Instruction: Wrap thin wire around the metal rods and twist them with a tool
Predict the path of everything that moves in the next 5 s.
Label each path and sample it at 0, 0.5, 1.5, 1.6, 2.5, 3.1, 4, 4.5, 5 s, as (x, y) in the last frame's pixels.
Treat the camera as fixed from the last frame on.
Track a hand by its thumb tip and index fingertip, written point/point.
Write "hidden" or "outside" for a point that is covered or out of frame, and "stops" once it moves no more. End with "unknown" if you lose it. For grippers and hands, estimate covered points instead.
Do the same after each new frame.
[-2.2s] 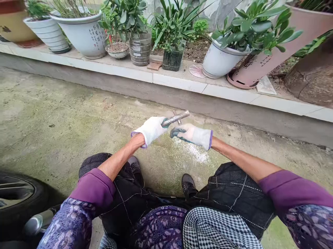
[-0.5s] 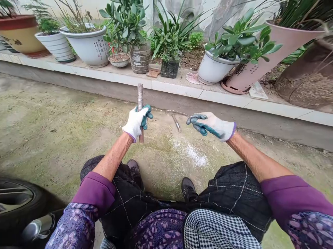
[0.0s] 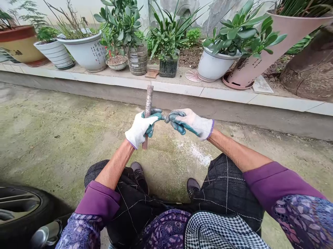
wire-wrapped rod: (147, 116) (149, 114) (154, 118) (155, 118) (150, 116) (150, 117) stops
thin coiled wire: (166, 118) (164, 122) (166, 127) (167, 128) (167, 126) (164, 125) (165, 127) (166, 128) (166, 125)
left hand: (161, 117)/(160, 113) (162, 122)/(160, 110) (165, 127)/(163, 119) (165, 127)/(162, 119) (162, 124)/(161, 117) (164, 126)/(161, 118) (163, 124)/(161, 118) (164, 127)/(160, 119) (164, 125)/(160, 121)
right hand: (169, 119)/(168, 123) (167, 126)/(163, 126) (170, 126)/(166, 127) (170, 126)/(166, 127) (171, 123)/(168, 124) (169, 127)/(166, 127) (170, 129)/(166, 128) (165, 128)/(167, 131) (168, 128)/(169, 130)

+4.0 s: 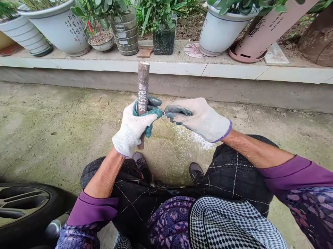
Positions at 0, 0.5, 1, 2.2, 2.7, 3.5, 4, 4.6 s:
wire-wrapped rod: (142, 105) (144, 105) (142, 106) (148, 109) (152, 112) (151, 115) (148, 114) (151, 120)
thin coiled wire: (164, 115) (165, 116) (165, 113) (168, 118) (171, 120) (170, 122) (169, 112) (168, 120)
left hand: (161, 113)/(158, 105) (163, 116)/(157, 106) (163, 113)/(157, 108) (163, 118)/(163, 115) (167, 121)/(165, 117) (169, 124)/(166, 122) (170, 120)/(166, 116) (169, 130)/(168, 130)
right hand: (170, 117)/(165, 117) (164, 116)/(167, 120) (167, 116)/(169, 119) (174, 116)/(173, 115) (175, 120)/(172, 119) (174, 119)/(173, 116) (171, 116)/(174, 109) (172, 116)/(166, 117)

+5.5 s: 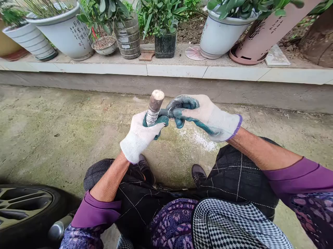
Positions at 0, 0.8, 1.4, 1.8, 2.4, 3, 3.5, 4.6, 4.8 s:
wire-wrapped rod: (151, 119) (141, 113) (146, 114) (140, 113) (147, 117) (141, 114) (144, 117) (141, 115) (145, 118)
thin coiled wire: (171, 113) (173, 107) (170, 113) (167, 115) (166, 112) (163, 110) (165, 111) (157, 118) (162, 119)
left hand: (165, 123)/(165, 119) (159, 117)/(160, 114) (165, 118)/(162, 115) (162, 119)/(159, 116) (164, 116)/(159, 115) (159, 113)/(155, 113) (162, 114)/(158, 114) (158, 113)/(153, 111) (160, 115)/(156, 111)
right hand: (171, 114)/(169, 113) (174, 106)/(179, 106) (167, 120)/(170, 116) (171, 115)/(170, 116) (170, 114)/(166, 110) (174, 110)/(171, 110) (167, 117)/(164, 117) (162, 113)/(162, 123) (162, 113)/(166, 121)

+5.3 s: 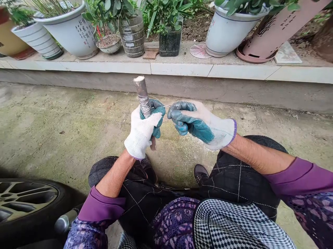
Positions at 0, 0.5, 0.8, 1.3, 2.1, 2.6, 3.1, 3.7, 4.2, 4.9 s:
wire-wrapped rod: (146, 111) (145, 115) (143, 113) (130, 111) (126, 111) (144, 112) (141, 110) (145, 113) (153, 122) (148, 115)
thin coiled wire: (166, 111) (167, 112) (170, 112) (163, 107) (165, 91) (173, 111) (168, 118) (172, 112) (176, 105) (171, 111)
left hand: (164, 113)/(160, 110) (164, 115)/(159, 111) (160, 112)/(159, 109) (147, 104)/(149, 107) (142, 103)/(142, 99) (163, 110)/(162, 99) (161, 107)/(157, 105) (166, 114)/(166, 109) (167, 119)/(167, 114) (167, 114)/(164, 112)
right hand: (169, 115)/(174, 117) (178, 104)/(177, 104) (174, 114)/(174, 113) (173, 123)/(163, 105) (183, 112)/(179, 114) (168, 129)/(164, 132) (172, 115)/(172, 114) (176, 111)/(179, 109) (178, 103)/(184, 102) (172, 112)/(174, 110)

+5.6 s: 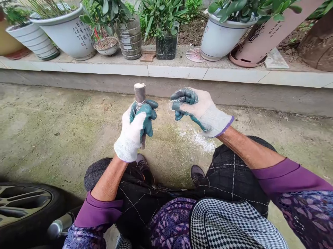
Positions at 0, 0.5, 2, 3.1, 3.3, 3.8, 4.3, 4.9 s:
wire-wrapped rod: (141, 114) (158, 120) (145, 117) (136, 113) (138, 115) (143, 118) (144, 120) (147, 114)
thin coiled wire: (174, 106) (180, 98) (166, 110) (163, 107) (162, 104) (169, 103) (168, 101) (171, 103)
left hand: (150, 107)/(153, 108) (166, 119)/(169, 122) (162, 111)/(158, 111) (155, 107)/(147, 98) (154, 107)/(145, 98) (157, 114)/(151, 115) (158, 114)/(152, 116) (163, 110)/(160, 105)
right hand: (171, 107)/(174, 100) (177, 100)/(180, 94) (170, 109)/(172, 106) (168, 107)/(170, 108) (168, 103)/(173, 106) (176, 101)/(179, 106) (171, 104)/(172, 106) (169, 108)/(174, 108)

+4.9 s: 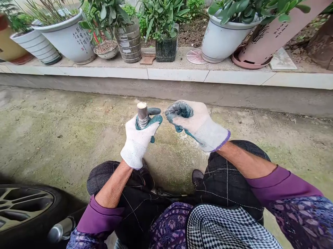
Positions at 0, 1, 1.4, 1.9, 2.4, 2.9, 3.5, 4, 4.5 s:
wire-wrapped rod: (144, 123) (141, 121) (143, 121) (141, 125) (141, 130) (129, 124) (128, 122) (123, 123) (142, 133)
thin coiled wire: (168, 113) (175, 113) (177, 115) (167, 115) (167, 128) (162, 121) (159, 117) (154, 115) (162, 104)
left hand: (159, 119)/(157, 113) (158, 113)/(157, 109) (161, 115)/(161, 112) (158, 119)/(155, 118) (158, 129)/(157, 127) (147, 122)/(146, 118) (143, 114)/(143, 110) (135, 108)/(136, 106) (156, 118)/(158, 112)
right hand: (165, 118)/(171, 118) (177, 106)/(182, 111) (175, 111)/(180, 113) (176, 126)/(172, 126) (164, 130)/(163, 122) (183, 117)/(182, 116) (169, 115)/(171, 115) (176, 111)/(178, 110) (173, 121)/(171, 118)

